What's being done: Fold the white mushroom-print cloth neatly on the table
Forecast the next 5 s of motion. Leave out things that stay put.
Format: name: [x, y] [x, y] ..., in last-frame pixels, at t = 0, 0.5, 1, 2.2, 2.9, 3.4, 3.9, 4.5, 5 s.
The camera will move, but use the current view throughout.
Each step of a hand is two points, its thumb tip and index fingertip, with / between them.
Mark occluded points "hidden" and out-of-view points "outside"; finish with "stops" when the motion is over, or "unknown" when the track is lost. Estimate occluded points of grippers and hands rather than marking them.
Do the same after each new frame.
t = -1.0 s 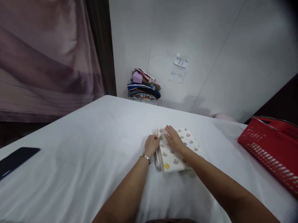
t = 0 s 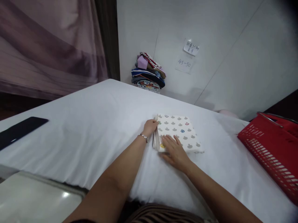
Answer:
white mushroom-print cloth: [177, 132] [177, 132] [176, 132] [174, 133] [172, 133] [173, 132] [175, 132] [182, 134] [186, 130]
left hand: [158, 123]/[158, 126] [157, 122]/[157, 124] [157, 121]/[157, 124] [157, 118]/[156, 115] [166, 126]/[159, 118] [166, 126]/[158, 118] [166, 126]/[159, 118] [173, 130]/[166, 121] [187, 151]/[190, 138]
right hand: [163, 153]/[161, 138] [162, 150]/[156, 140] [157, 150]/[151, 141] [157, 119]/[155, 114] [173, 120]/[174, 115] [177, 122]/[177, 116] [191, 128]/[191, 127] [206, 129]/[201, 130] [207, 149]/[209, 139]

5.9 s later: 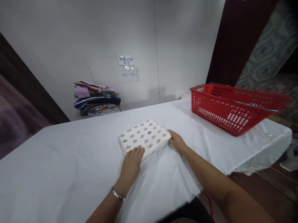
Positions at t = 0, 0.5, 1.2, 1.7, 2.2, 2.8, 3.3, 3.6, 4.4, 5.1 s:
white mushroom-print cloth: [145, 138] [145, 140] [145, 142] [144, 142] [143, 142] [146, 141] [144, 141] [143, 140] [144, 139] [155, 141]
left hand: [132, 162]/[143, 149] [130, 163]/[141, 151] [135, 169]/[143, 155] [127, 149]/[125, 145] unknown
right hand: [169, 139]/[166, 130] [170, 139]/[165, 134] [170, 140]/[164, 132] [169, 141]/[161, 137] [161, 148]/[152, 145] [153, 151]/[144, 151] [150, 150]/[146, 139] [157, 137]/[156, 132] [163, 131]/[165, 129] [168, 125]/[168, 121]

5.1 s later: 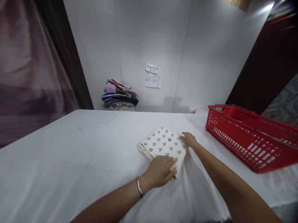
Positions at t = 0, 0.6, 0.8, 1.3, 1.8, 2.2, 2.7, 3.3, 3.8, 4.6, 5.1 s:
left hand: [177, 172]/[178, 164] [156, 146]/[152, 137] [156, 147]/[152, 137] [155, 150]/[150, 141] [148, 143]/[145, 145] [148, 147]/[145, 151] [145, 149]/[144, 153] [149, 154]/[145, 157] [146, 155]/[144, 157] [145, 149]/[146, 153] [150, 153]/[147, 155]
right hand: [180, 136]/[180, 132] [163, 144]/[164, 138] [165, 130]/[167, 127] [158, 129]/[162, 129] [159, 139]/[160, 133] [169, 155]/[170, 147] [143, 157]/[144, 147] [151, 144]/[150, 144] [151, 150]/[147, 145] [154, 148]/[155, 144] [153, 149]/[154, 144]

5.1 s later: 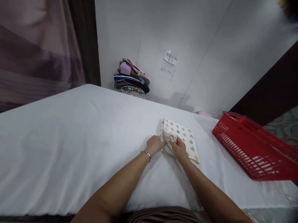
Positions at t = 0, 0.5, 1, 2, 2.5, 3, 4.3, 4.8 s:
left hand: [164, 143]/[161, 144] [162, 142]/[161, 145] [165, 145]/[162, 145] [164, 143]/[160, 146] [162, 140]/[160, 141] [164, 136]/[160, 141] [165, 141]/[162, 143] [164, 136]/[165, 143]
right hand: [171, 140]/[170, 135] [175, 136]/[173, 136] [175, 136]/[173, 138] [175, 139]/[171, 132] [170, 140]/[167, 138] [168, 146]/[165, 137] [189, 135]/[189, 125] [167, 144]/[167, 142]

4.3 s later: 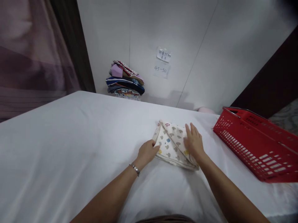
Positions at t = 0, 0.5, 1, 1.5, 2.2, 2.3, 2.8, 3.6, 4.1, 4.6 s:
left hand: [158, 146]/[155, 148] [157, 142]/[158, 149] [164, 145]/[160, 152] [165, 148]/[163, 150] [156, 144]/[155, 147] [155, 144]/[155, 146] [155, 142]/[154, 146] [156, 143]/[154, 142] [156, 143]/[154, 140] [154, 148]/[153, 142]
right hand: [185, 137]/[185, 126] [161, 150]/[161, 147] [166, 146]/[166, 146] [162, 147]/[162, 148] [163, 143]/[162, 142] [162, 145]/[160, 145] [155, 148]/[154, 147] [196, 167]/[191, 162] [186, 163]/[184, 159] [190, 165]/[187, 162]

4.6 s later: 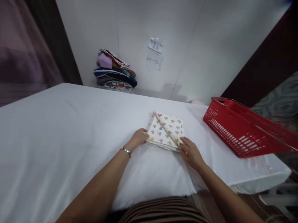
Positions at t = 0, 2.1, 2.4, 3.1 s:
left hand: [149, 137]/[147, 132] [153, 122]/[153, 124] [153, 123]/[152, 124] [155, 121]/[152, 123]
right hand: [181, 149]/[179, 147] [156, 126]/[156, 124] [157, 125]/[155, 125] [157, 125]/[153, 117]

